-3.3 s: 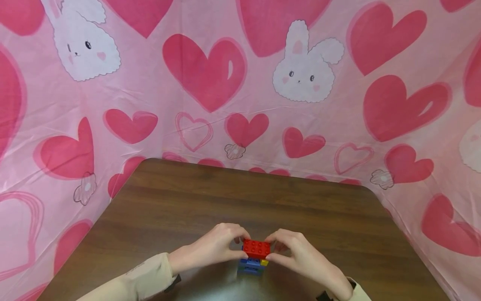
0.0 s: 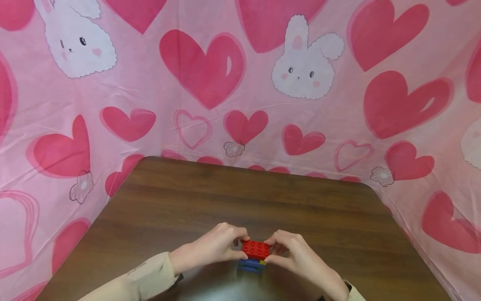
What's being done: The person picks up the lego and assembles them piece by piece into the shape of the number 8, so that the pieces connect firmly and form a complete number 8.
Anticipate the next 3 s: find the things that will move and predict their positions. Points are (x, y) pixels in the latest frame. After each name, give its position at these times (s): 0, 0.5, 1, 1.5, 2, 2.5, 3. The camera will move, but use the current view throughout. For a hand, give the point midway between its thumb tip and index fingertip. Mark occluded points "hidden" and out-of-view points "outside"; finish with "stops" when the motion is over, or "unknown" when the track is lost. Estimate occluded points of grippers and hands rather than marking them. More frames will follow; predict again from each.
multicolored lego figure 8: (253, 258) (255, 257) (255, 253) (253, 246) (251, 239) (249, 234) (249, 233)
left hand: (247, 256) (247, 257) (249, 249) (249, 235) (247, 224) (246, 220) (245, 218)
right hand: (265, 258) (266, 257) (265, 248) (263, 236) (259, 225) (256, 221) (253, 221)

